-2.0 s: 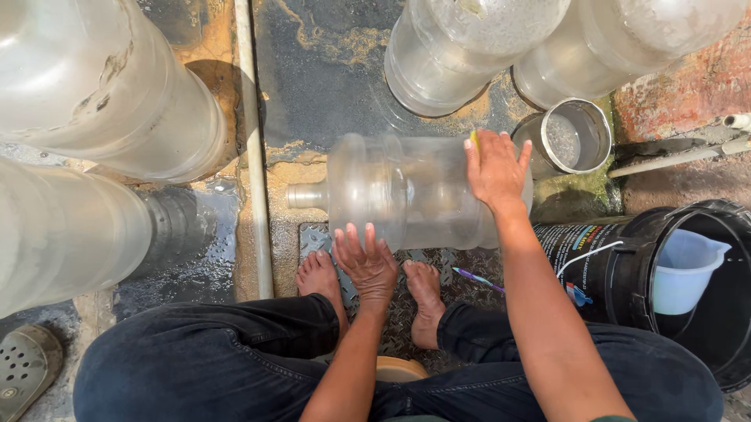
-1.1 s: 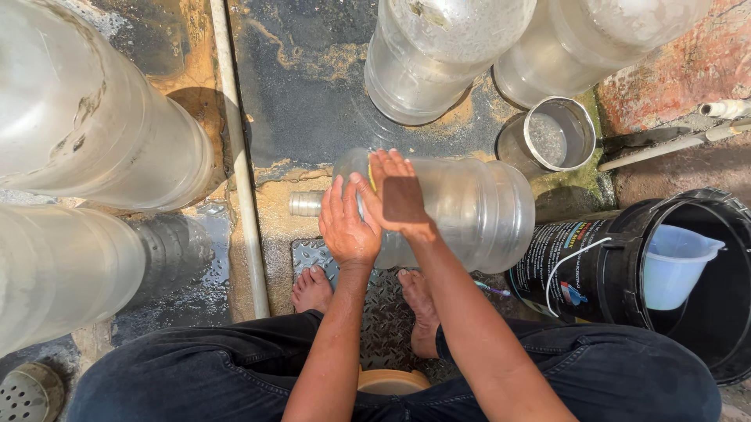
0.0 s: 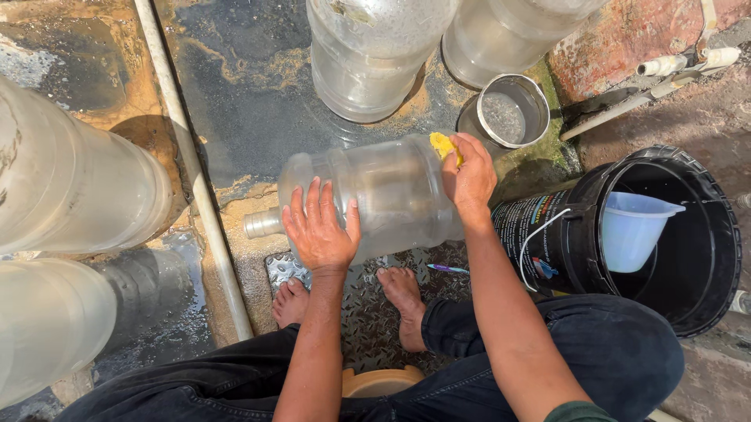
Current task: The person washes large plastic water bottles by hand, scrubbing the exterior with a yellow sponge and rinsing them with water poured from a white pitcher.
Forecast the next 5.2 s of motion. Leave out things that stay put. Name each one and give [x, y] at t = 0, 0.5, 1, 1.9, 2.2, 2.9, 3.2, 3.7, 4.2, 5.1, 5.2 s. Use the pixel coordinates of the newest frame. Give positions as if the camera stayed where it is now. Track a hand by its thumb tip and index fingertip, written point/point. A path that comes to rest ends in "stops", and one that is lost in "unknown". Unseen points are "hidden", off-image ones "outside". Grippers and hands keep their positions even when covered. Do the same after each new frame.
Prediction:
large clear plastic water bottle: [373, 197] [338, 206] [337, 212] [337, 203] [350, 207] [364, 193] [360, 199] [367, 203] [356, 205] stops
yellow sponge: [444, 147] [375, 163] [364, 159] [405, 140] [316, 185] [350, 161] [351, 180] [365, 186] [369, 176] [290, 164] [281, 163]
white plastic pitcher: [635, 230] [635, 230] [635, 230] [635, 230] [635, 230] [635, 230] [635, 230] [620, 235] [689, 244] [606, 165] [642, 229]
left hand: [351, 202]/[325, 183] [320, 198]/[302, 177] [316, 211]/[296, 188] [342, 232]/[327, 217] [303, 214]/[281, 202] [327, 224]/[316, 208] [361, 203]/[343, 183] [374, 206]/[363, 188] [397, 194]/[371, 168] [326, 178]/[288, 161] [319, 177]/[283, 163]
right hand: [453, 154]/[453, 139] [367, 185]/[377, 155] [362, 184]/[365, 150] [411, 159]/[408, 134] [322, 229]/[322, 191] [348, 198]/[358, 164] [434, 220]/[450, 180] [605, 226]/[636, 224] [666, 278]/[698, 269] [547, 227]/[559, 205] [565, 249]/[580, 229]

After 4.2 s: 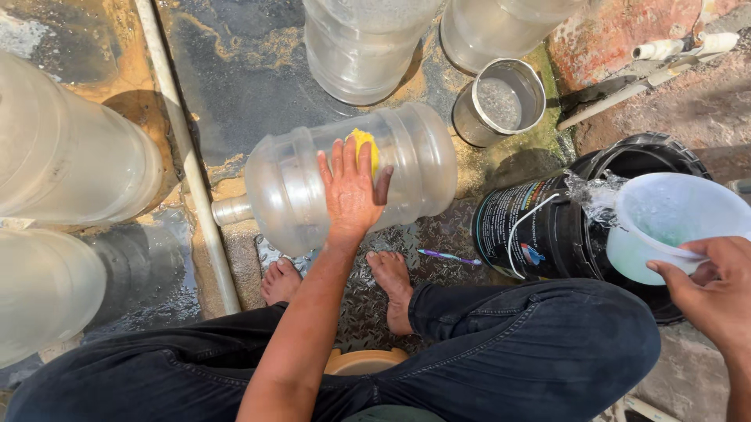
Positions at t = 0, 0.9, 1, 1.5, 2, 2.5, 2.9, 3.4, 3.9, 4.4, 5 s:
large clear plastic water bottle: [349, 178] [348, 178] [343, 178] [347, 192] [338, 189] [326, 161] [329, 146] [321, 140] [324, 149] [316, 151] [311, 156]
yellow sponge: [363, 150] [284, 136] [276, 135] [355, 145] [361, 134] [352, 146] [366, 124] [389, 133] [371, 188] [391, 145] [391, 152]
white plastic pitcher: [675, 225] [593, 140] [625, 206] [622, 235] stops
left hand: [390, 169]/[365, 142] [320, 151]/[284, 134] [314, 151]/[278, 136] [393, 181]/[361, 143] [397, 170]/[372, 138] [374, 175]/[356, 142] [386, 154]/[373, 123] [387, 172]/[395, 140] [352, 158]/[346, 141] [340, 160]/[334, 138] [331, 169]/[328, 147]
right hand: [650, 258]/[681, 249] [533, 201]/[546, 179] [551, 224]/[567, 205] [447, 204]/[453, 178] [423, 178]/[445, 171] [395, 206]/[420, 189] [375, 222]/[415, 184] [506, 234]/[594, 145] [376, 192]/[379, 171] [400, 147]/[395, 136] [401, 142]/[396, 157]

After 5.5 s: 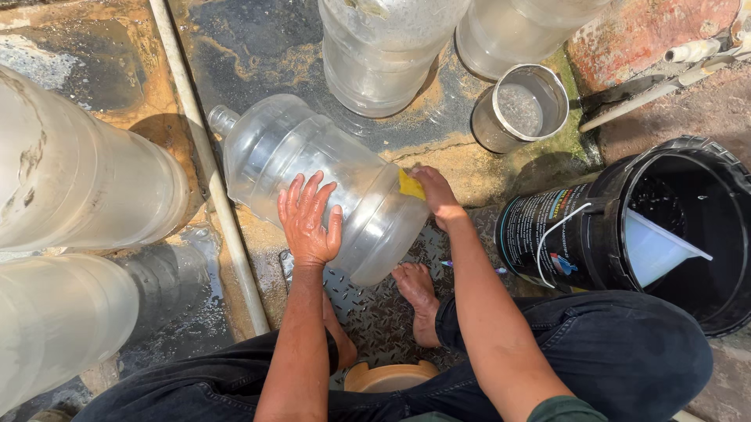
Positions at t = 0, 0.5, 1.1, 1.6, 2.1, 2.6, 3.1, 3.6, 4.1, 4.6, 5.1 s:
large clear plastic water bottle: [324, 188] [325, 186] [321, 166] [309, 186] [270, 189] [283, 188] [290, 194] [359, 193] [379, 197] [392, 222] [392, 214]
yellow sponge: [411, 184] [408, 202] [365, 183] [385, 192] [337, 195] [353, 237] [383, 209] [400, 193] [432, 164] [440, 215] [428, 218]
left hand: [339, 208]/[335, 185] [295, 211]/[273, 209] [313, 205]/[279, 203] [269, 228]/[263, 220] [250, 211]/[222, 217] [235, 219]/[225, 215] [261, 239]/[248, 224] [285, 223]/[287, 202] [283, 210]/[293, 190] [399, 158]/[417, 120] [369, 146]/[389, 114]
right hand: [414, 166]/[413, 168] [399, 205]/[397, 214] [360, 200]/[359, 175] [385, 187]/[388, 179] [340, 214]/[343, 190] [358, 249]/[357, 230] [388, 217]/[379, 204] [451, 170]/[423, 158] [415, 193]/[433, 142] [431, 242]/[445, 211] [400, 266]/[403, 220]

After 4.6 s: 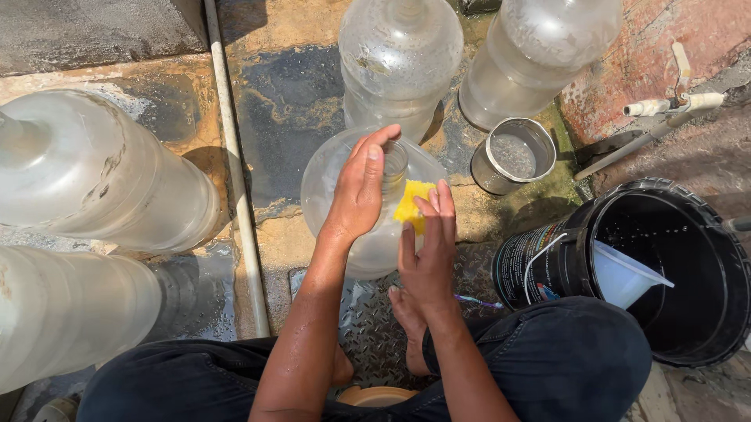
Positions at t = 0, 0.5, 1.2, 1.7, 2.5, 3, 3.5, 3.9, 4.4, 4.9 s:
large clear plastic water bottle: [373, 203] [375, 198] [374, 198] [369, 180] [363, 181] [369, 197] [378, 202] [373, 205] [337, 205] [328, 200]
yellow sponge: [414, 204] [404, 205] [410, 138] [435, 153] [428, 147] [430, 172] [406, 141] [443, 189] [387, 203] [377, 204]
left hand: [374, 147]/[393, 125] [356, 141]/[376, 123] [398, 169]/[381, 148] [433, 233]/[402, 188] unknown
right hand: [407, 226]/[417, 199] [379, 241]/[384, 205] [423, 146]/[412, 131] [423, 170]/[434, 158] [416, 165]/[428, 151] [426, 186]/[432, 171] [408, 164]/[407, 144] [426, 213]/[431, 196] [383, 214]/[382, 193] [371, 209]/[375, 191]

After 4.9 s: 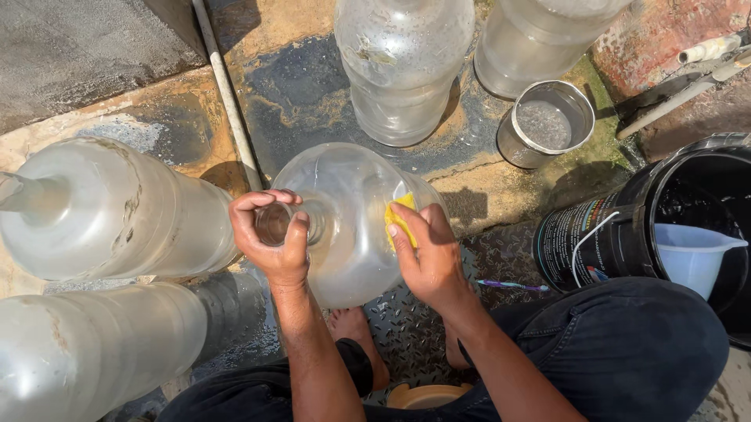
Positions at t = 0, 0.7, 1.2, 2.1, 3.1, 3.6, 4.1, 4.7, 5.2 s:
large clear plastic water bottle: [350, 223] [339, 255] [349, 235] [398, 210] [404, 212] [404, 209] [373, 198] [353, 206] [362, 216]
yellow sponge: [401, 220] [331, 210] hidden hidden hidden hidden outside [377, 216] [398, 202]
white plastic pitcher: [692, 257] [692, 257] [692, 257] [647, 266] [625, 149] [673, 64] [714, 284] [682, 253] [682, 253]
left hand: [299, 219]/[269, 203] [207, 257]/[182, 236] [315, 226]/[284, 206] [403, 191]/[370, 156] [499, 174]/[478, 131] [503, 159]/[478, 123] [450, 157]/[421, 128] [397, 163]/[368, 140] [416, 210]/[399, 177]
right hand: [396, 226]/[398, 206] [353, 240]/[349, 205] [373, 175]/[367, 150] [619, 265]/[626, 245] [636, 220]/[653, 205] [632, 170]/[626, 157] [704, 269]/[745, 227] [347, 266]/[358, 228] [418, 193]/[418, 165]

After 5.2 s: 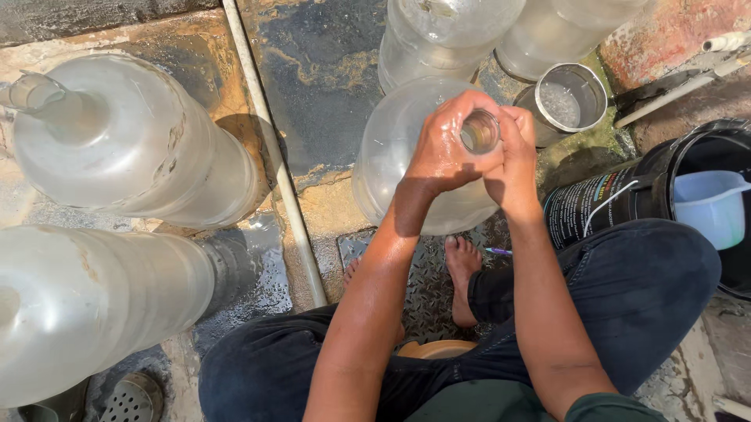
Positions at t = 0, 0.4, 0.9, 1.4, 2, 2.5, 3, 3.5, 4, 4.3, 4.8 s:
large clear plastic water bottle: [428, 158] [372, 172] [390, 189] [380, 189] [395, 188] [482, 162] [397, 175] [378, 206] [338, 184] [401, 174] [475, 129]
yellow sponge: [446, 154] [447, 151] [457, 146] [452, 151] [430, 139] [474, 213] [436, 147] [417, 148] [491, 132] [544, 121] [655, 98]
left hand: [501, 150]/[491, 113] [340, 165]/[305, 148] [332, 187]/[299, 159] [306, 184]/[269, 160] [344, 175]/[317, 154] [517, 130]/[495, 103] [332, 161]/[305, 152] [275, 215]/[250, 190] [312, 186]/[258, 146] [416, 147]/[380, 101] [303, 182]/[280, 156]
right hand: [484, 140]/[485, 113] [457, 152]/[449, 136] [449, 143]/[439, 135] [454, 149]/[445, 140] [449, 142]/[432, 132] [476, 221]/[489, 173] [454, 160]/[448, 137] [432, 160]/[420, 144] [452, 167]/[428, 171] [497, 164]/[471, 162] [660, 92]/[631, 84]

